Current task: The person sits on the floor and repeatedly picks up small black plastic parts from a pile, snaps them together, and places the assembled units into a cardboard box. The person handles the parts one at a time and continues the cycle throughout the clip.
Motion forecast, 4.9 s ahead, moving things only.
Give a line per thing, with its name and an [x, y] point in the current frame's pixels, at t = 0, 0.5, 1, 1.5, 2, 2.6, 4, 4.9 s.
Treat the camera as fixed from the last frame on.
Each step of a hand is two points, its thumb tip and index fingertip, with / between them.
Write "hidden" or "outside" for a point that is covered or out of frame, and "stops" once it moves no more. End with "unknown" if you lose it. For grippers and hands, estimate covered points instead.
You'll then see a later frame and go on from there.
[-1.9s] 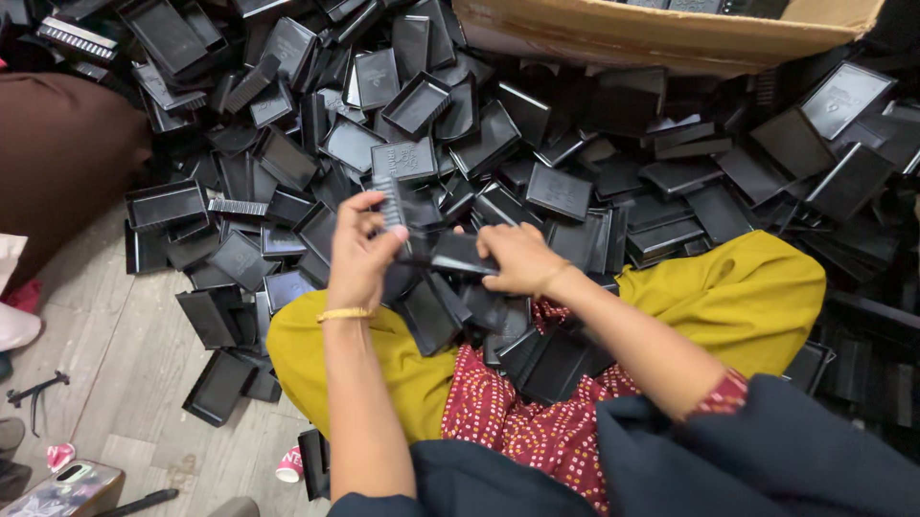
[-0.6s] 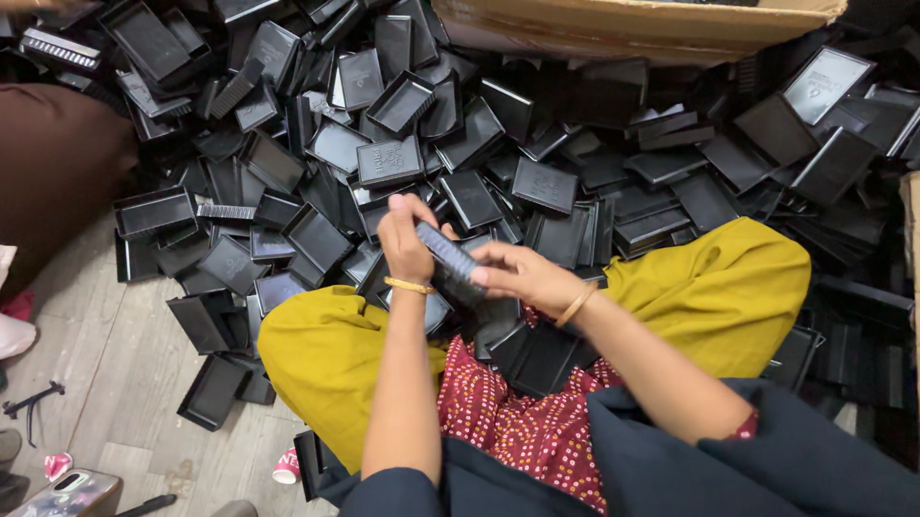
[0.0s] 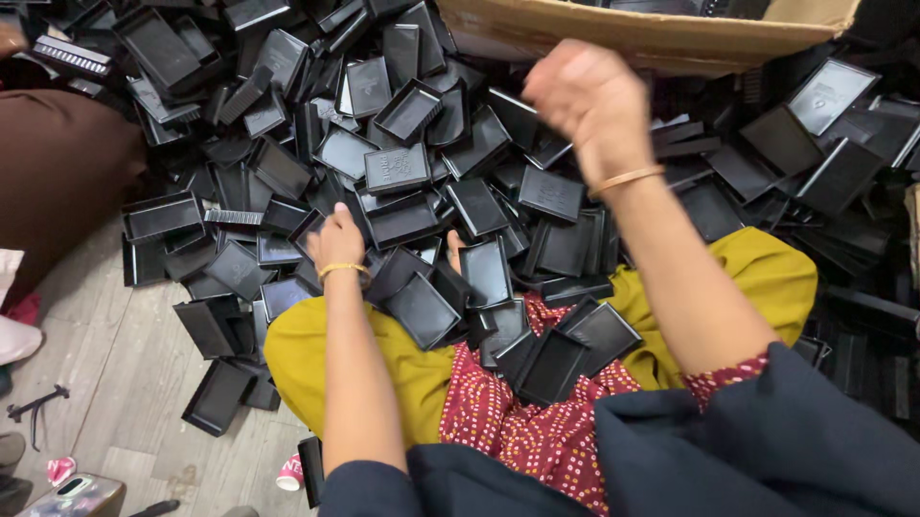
black ribbed plastic case half: [319, 230] [424, 211] [447, 221] [452, 234] hidden hidden hidden hidden
black plastic case half: [477, 207] [484, 218] [465, 211] [458, 253] hidden hidden hidden hidden
black ribbed plastic case half: hidden hidden hidden [444, 197] [443, 200] [447, 207] [576, 44] hidden
black plastic case half: [551, 192] [551, 192] [551, 192] [551, 192] [551, 192] [542, 231] [580, 48] hidden
black ribbed plastic case half: [397, 168] [397, 168] [397, 168] [397, 168] [397, 168] [397, 168] [414, 172] [470, 265]
left hand: [336, 196]/[338, 210] [421, 209]/[383, 181] [417, 199]/[437, 180] [388, 195]/[418, 210] [463, 235]/[460, 210] [459, 219]/[450, 187] [457, 173]/[431, 134] [431, 231]/[459, 218]
right hand: [576, 73]/[559, 68] [485, 257]/[500, 232] [460, 257]/[472, 201] [478, 274]/[495, 256] [533, 155]/[549, 101] [557, 256]/[551, 205] [594, 84]/[572, 98] [568, 238]/[579, 225]

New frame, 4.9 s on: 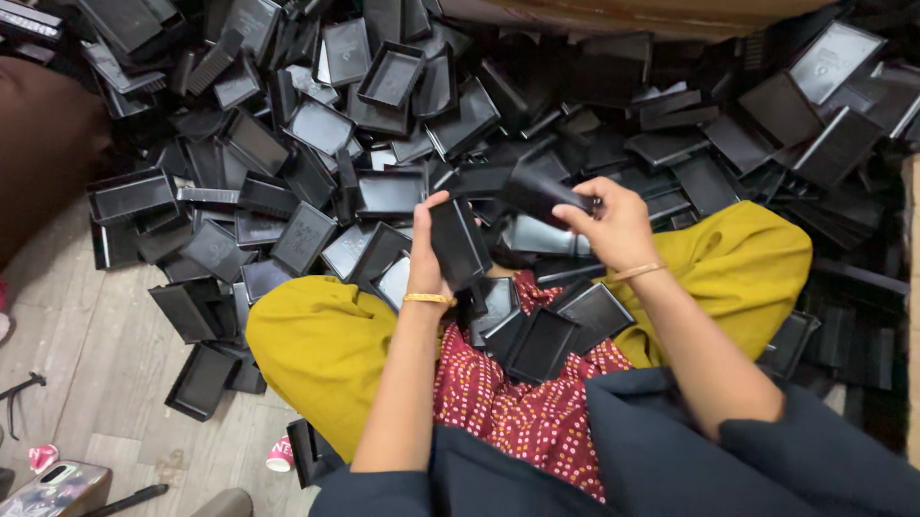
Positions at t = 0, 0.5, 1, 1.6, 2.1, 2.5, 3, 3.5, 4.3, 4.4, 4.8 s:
black ribbed plastic case half: [459, 243] [484, 262] [497, 274] outside hidden hidden hidden hidden hidden hidden hidden
black plastic case half: [546, 195] [514, 245] [495, 287] [617, 2] hidden hidden hidden hidden hidden hidden hidden
black ribbed plastic case half: hidden hidden hidden hidden [399, 147] [492, 234] [468, 230] [463, 247] hidden hidden hidden
black plastic case half: hidden [537, 233] [537, 233] [537, 233] [526, 242] [497, 180] [485, 225] [469, 262] hidden hidden hidden
black ribbed plastic case half: hidden hidden hidden hidden hidden hidden hidden hidden [449, 210] [458, 233] [457, 250]
black plastic case half: hidden hidden hidden hidden hidden hidden hidden hidden [517, 171] [530, 208] [499, 230]
left hand: [418, 208]/[447, 193] [446, 227]/[481, 221] [454, 219]/[486, 230] [428, 148]/[413, 131] [424, 208]/[414, 204] [497, 245]/[475, 192] [431, 206]/[465, 185] [401, 208]/[429, 228] [454, 225]/[443, 168] [435, 217]/[440, 175] [418, 218]/[456, 203]
right hand: [560, 213]/[571, 200] [510, 288]/[527, 236] [513, 296]/[494, 270] [616, 91]/[612, 74] [530, 272]/[517, 231] [517, 215]/[535, 205] [486, 275]/[497, 220] [485, 282]/[504, 262] [529, 225]/[527, 203] [540, 219]/[544, 193] [491, 269]/[512, 222]

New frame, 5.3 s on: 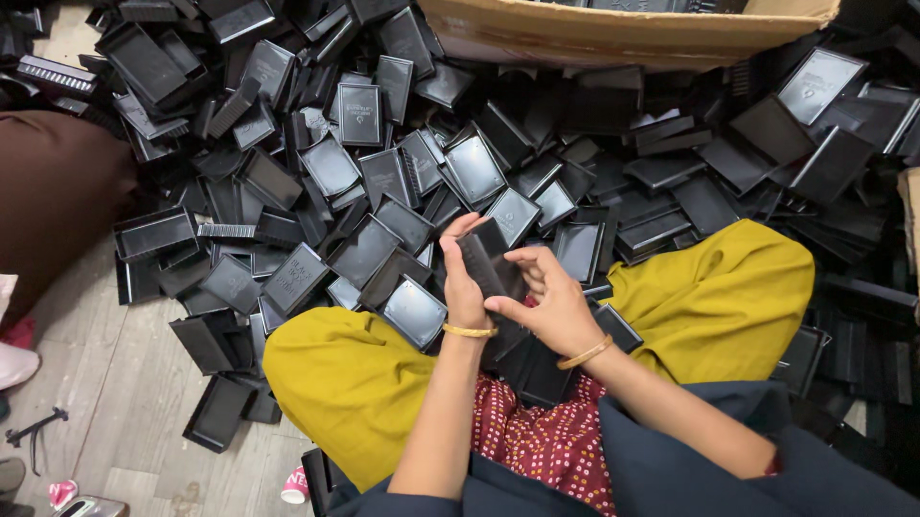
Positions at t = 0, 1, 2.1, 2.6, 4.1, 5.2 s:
black ribbed plastic case half: [423, 159] [419, 153] [454, 249] [475, 261] hidden hidden
black plastic case half: [473, 168] [473, 168] [476, 240] [485, 272] hidden hidden
black ribbed plastic case half: hidden hidden hidden hidden [465, 279] [464, 258]
black plastic case half: hidden hidden [500, 189] [500, 189] [503, 211] [477, 265]
left hand: [443, 243]/[474, 222] [446, 161]/[432, 172] [429, 225]/[449, 203] [447, 228]/[471, 223] [460, 274]/[462, 251] [433, 226]/[462, 214]
right hand: [494, 306]/[510, 260] [525, 222]/[479, 182] [473, 278]/[486, 218] [480, 287]/[481, 249] [513, 204]/[526, 186] [468, 281]/[474, 246]

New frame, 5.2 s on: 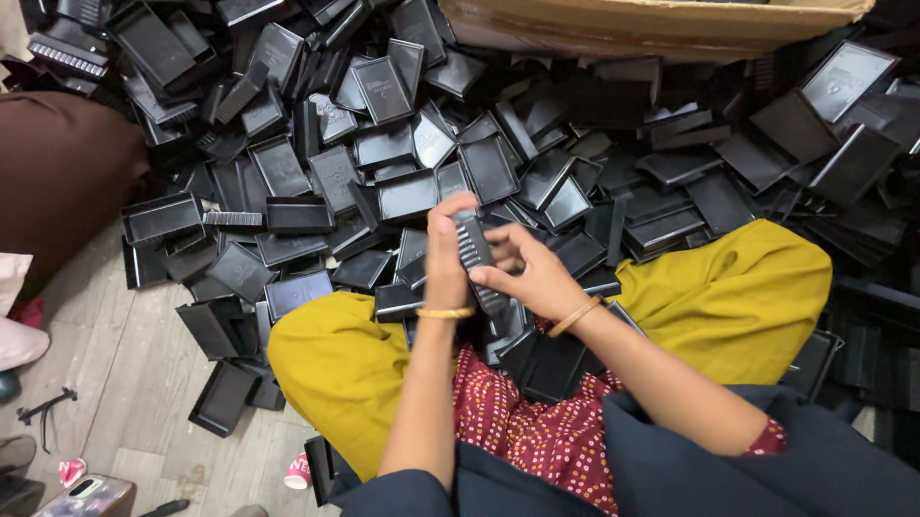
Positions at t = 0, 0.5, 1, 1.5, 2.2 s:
black ribbed plastic case half: [471, 251] [488, 233] hidden hidden hidden
black ribbed plastic case half: [552, 365] [552, 365] [517, 294] [457, 262] [483, 280]
black plastic case half: hidden hidden [541, 192] [550, 198] [505, 276]
left hand: [441, 218]/[470, 206] [432, 208]/[451, 218] [492, 275]/[487, 254] [407, 237]/[433, 208] [452, 238]/[483, 216]
right hand: [475, 275]/[482, 238] [509, 259]/[519, 229] [553, 204]/[524, 181] [545, 233]/[562, 172] [503, 275]/[500, 243]

